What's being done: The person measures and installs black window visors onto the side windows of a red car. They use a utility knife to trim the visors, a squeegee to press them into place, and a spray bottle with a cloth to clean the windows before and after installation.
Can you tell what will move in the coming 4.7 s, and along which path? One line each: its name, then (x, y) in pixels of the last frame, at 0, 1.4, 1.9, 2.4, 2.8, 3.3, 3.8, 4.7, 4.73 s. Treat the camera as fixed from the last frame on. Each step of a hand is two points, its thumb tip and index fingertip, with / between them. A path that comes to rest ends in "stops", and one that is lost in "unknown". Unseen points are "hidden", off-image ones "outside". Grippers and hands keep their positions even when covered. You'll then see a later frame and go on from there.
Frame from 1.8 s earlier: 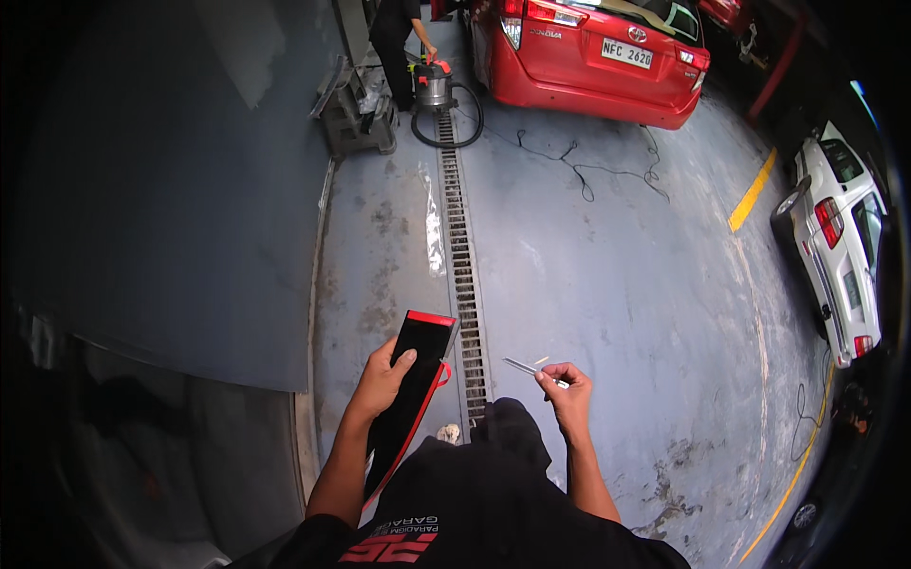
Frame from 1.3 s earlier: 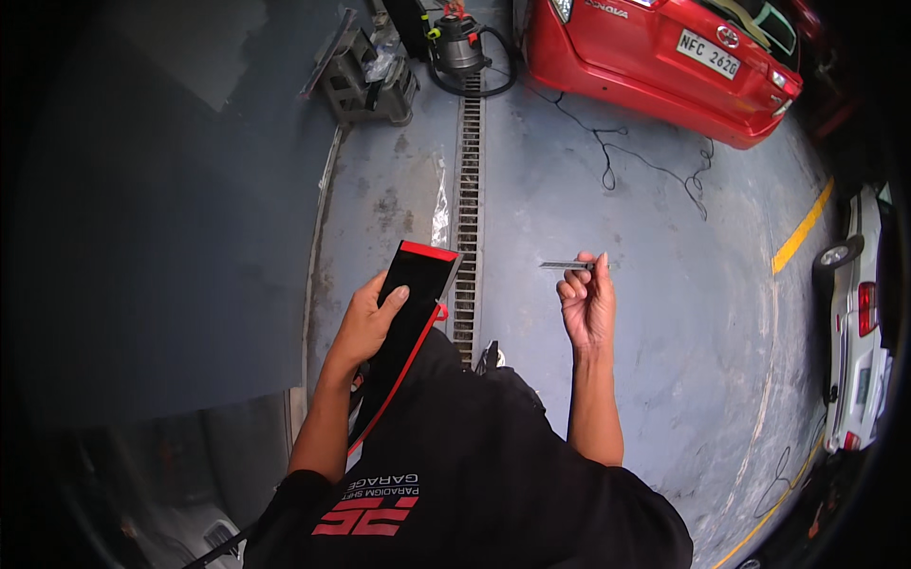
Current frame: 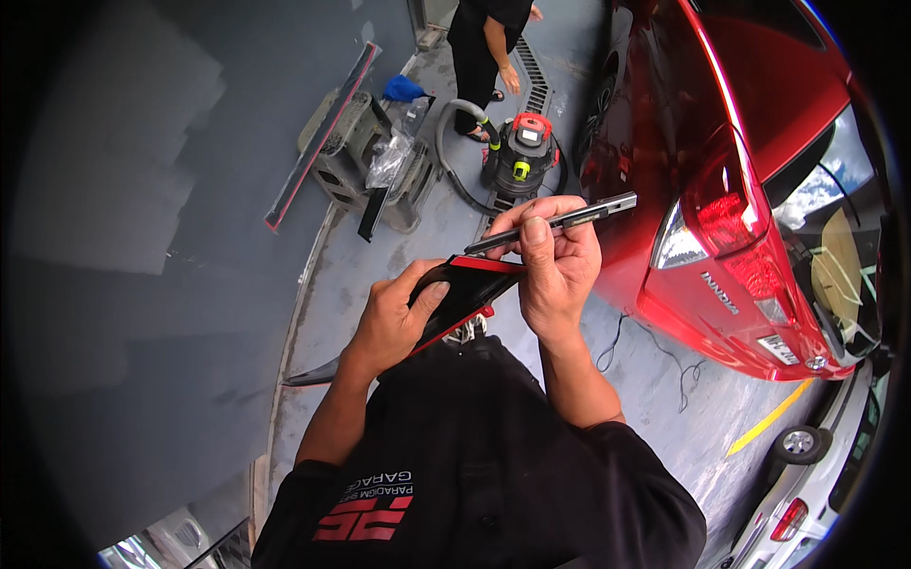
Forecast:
black window visor with red tape: (448, 302) (445, 186) (440, 189) (432, 189) (428, 192) (424, 198) (414, 200) stops
silver utility knife: (552, 223) (521, 90) (516, 94) (509, 98) (503, 100) (497, 100) (490, 102) stops
left hand: (444, 286)/(443, 267) (446, 166)/(443, 161) (439, 171)/(442, 158) (434, 170)/(434, 164) (430, 174)/(431, 165) (427, 177)/(428, 169) (419, 175)/(423, 168) stops
right hand: (532, 216)/(528, 211) (499, 85)/(504, 86) (496, 89)/(499, 88) (492, 90)/(493, 92) (483, 96)/(488, 94) (479, 97)/(483, 96) stops

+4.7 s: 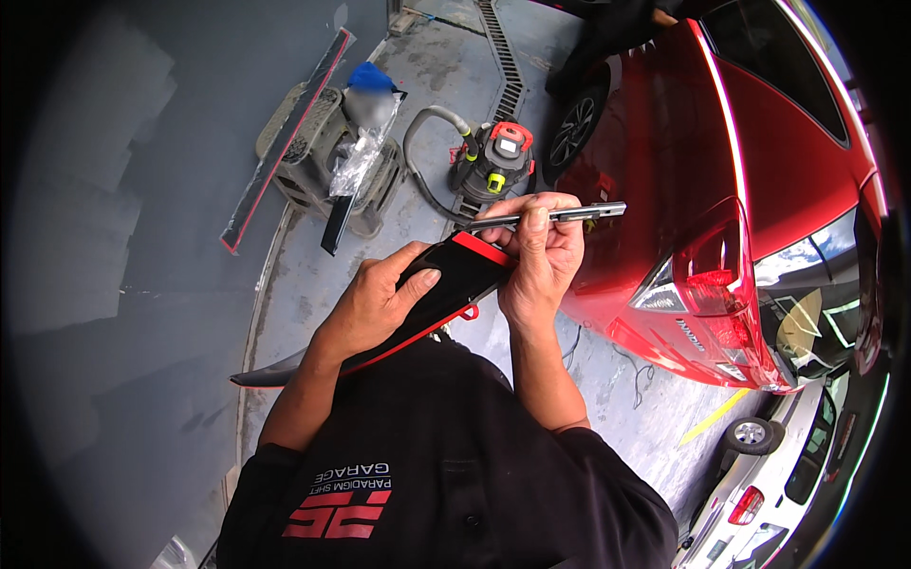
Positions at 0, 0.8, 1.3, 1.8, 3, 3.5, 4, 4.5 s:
black window visor with red tape: (430, 302) (426, 301) (418, 287) (410, 198) (404, 190) (395, 198) (385, 221) (382, 233)
silver utility knife: (548, 216) (540, 216) (559, 203) (497, 198) (471, 187) (443, 182) (491, 178) (476, 208)
left hand: (437, 271)/(434, 258) (434, 270)/(432, 257) (424, 257)/(425, 239) (384, 211)/(397, 167) (376, 200)/(392, 162) (383, 209)/(388, 166) (371, 213)/(369, 190) (374, 215)/(372, 202)
right hand: (536, 207)/(532, 200) (530, 208)/(529, 202) (557, 197)/(547, 191) (441, 212)/(440, 203) (434, 199)/(431, 207) (415, 187)/(417, 201) (439, 181)/(456, 165) (425, 207)/(430, 166)

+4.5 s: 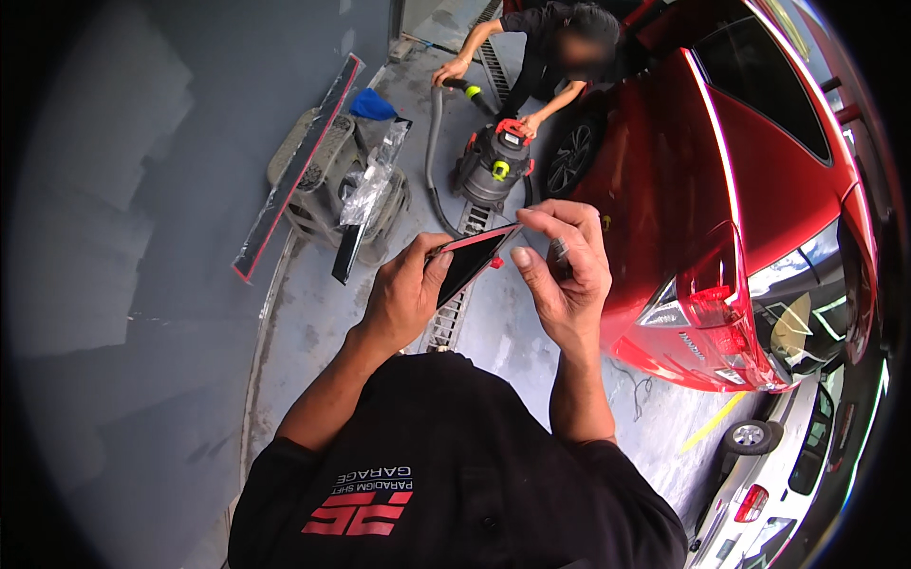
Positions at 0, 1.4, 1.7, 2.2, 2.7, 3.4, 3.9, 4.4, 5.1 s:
black window visor with red tape: (455, 270) (427, 271) (477, 260) (523, 268) (531, 289) (532, 301) (530, 306) (530, 303) (523, 298)
silver utility knife: (559, 253) (555, 237) (618, 208) (654, 219) (657, 235) (628, 226) (630, 236) (629, 234) (624, 228)
left hand: (448, 254)/(445, 241) (435, 228)/(427, 215) (484, 221)/(469, 204) (525, 226)/(511, 209) (528, 269)/(511, 259) (542, 274)/(517, 263) (536, 278)/(514, 267) (536, 275)/(516, 263) (532, 270)/(511, 257)
right hand: (511, 250)/(521, 215) (581, 214)/(549, 223) (598, 203)/(595, 193) (633, 213)/(627, 198) (625, 245)/(617, 231) (587, 233)/(594, 219) (587, 243)/(594, 228) (587, 241)/(593, 226) (582, 235)/(588, 222)

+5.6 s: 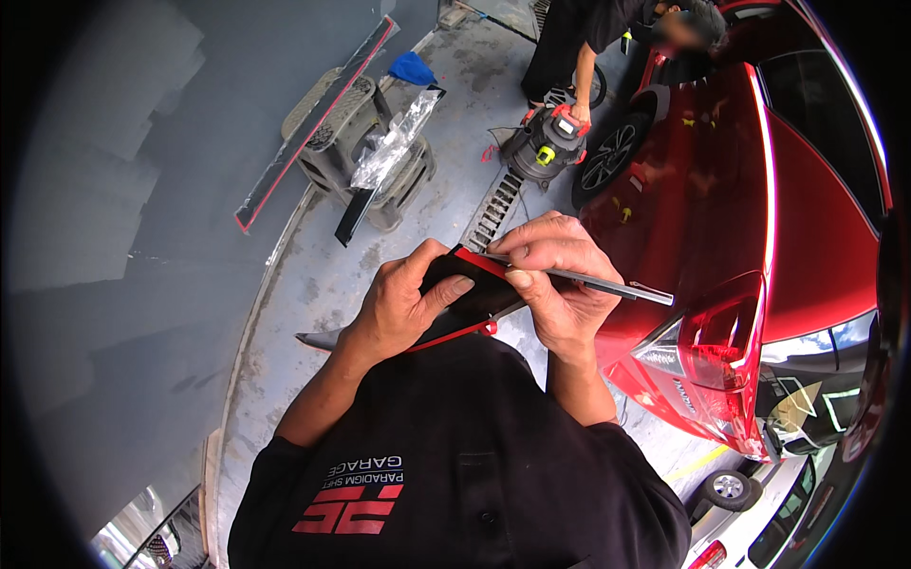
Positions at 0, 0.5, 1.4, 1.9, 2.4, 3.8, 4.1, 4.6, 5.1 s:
silver utility knife: (584, 279) (587, 253) (582, 250) (582, 251) hidden (586, 248) (587, 247) (589, 251) (598, 257)
right hand: (503, 270)/(519, 255) (518, 253)/(532, 234) stops

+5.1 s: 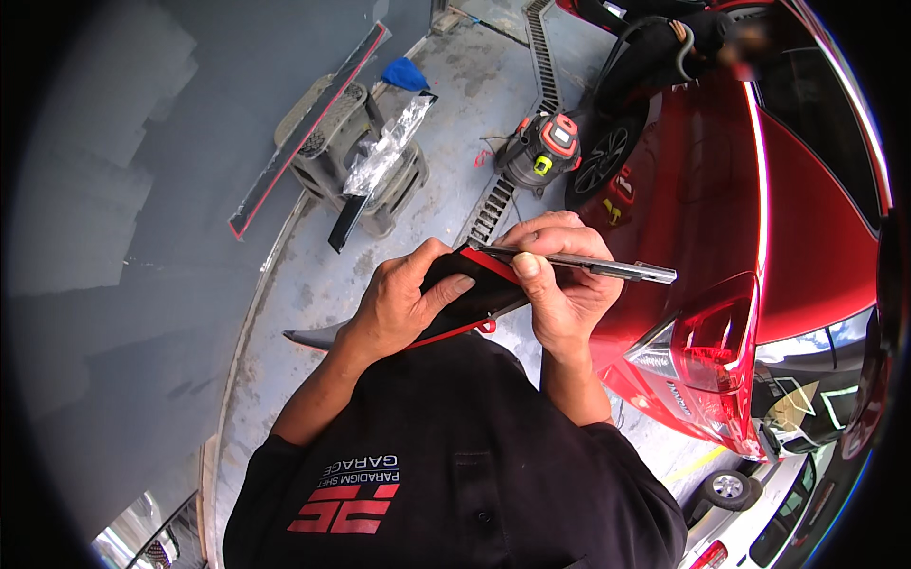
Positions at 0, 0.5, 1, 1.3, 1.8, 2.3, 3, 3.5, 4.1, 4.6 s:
black window visor with red tape: (450, 310) (451, 311) (453, 311) (454, 310) (452, 306) (448, 265) (437, 212) (422, 213) (390, 211) (376, 205)
silver utility knife: (576, 262) (577, 259) (577, 258) (577, 256) (576, 255) (612, 248) (504, 223) (480, 220) (450, 226) (413, 216)
left hand: (470, 280)/(454, 264) (472, 281)/(456, 262) (474, 281)/(458, 262) (474, 280)/(457, 261) (475, 275)/(458, 257) (453, 246)/(452, 216) (399, 212)/(442, 176) (386, 213)/(427, 180) (383, 222)/(392, 176) (357, 208)/(373, 172)
right hand: (509, 258)/(523, 246) (508, 256)/(522, 241) (510, 256)/(523, 241) (508, 255)/(522, 240) (505, 251)/(519, 239) (589, 232)/(557, 226) (455, 234)/(452, 232) (437, 231)/(434, 238) (425, 234)/(424, 239) (379, 222)/(382, 230)

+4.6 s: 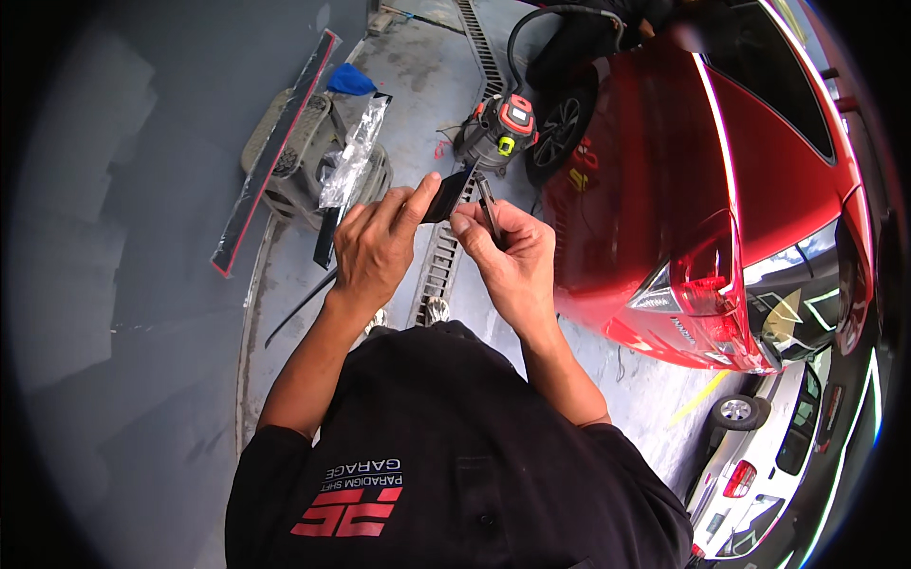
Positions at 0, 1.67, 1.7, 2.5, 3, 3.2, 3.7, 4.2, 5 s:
black window visor with red tape: (441, 203) (398, 118) (404, 107) outside outside outside outside outside outside
silver utility knife: (488, 208) (539, 206) (540, 193) (557, 2) hidden hidden hidden hidden hidden
left hand: (405, 211)/(435, 171) (391, 77)/(382, 67) (394, 68)/(386, 57) outside outside outside outside outside outside
right hand: (458, 218)/(455, 226) (534, 209)/(531, 202) (534, 197)/(530, 190) (557, 5)/(550, 8) (511, 41)/(504, 37) (500, 2)/(497, 10) outside outside outside

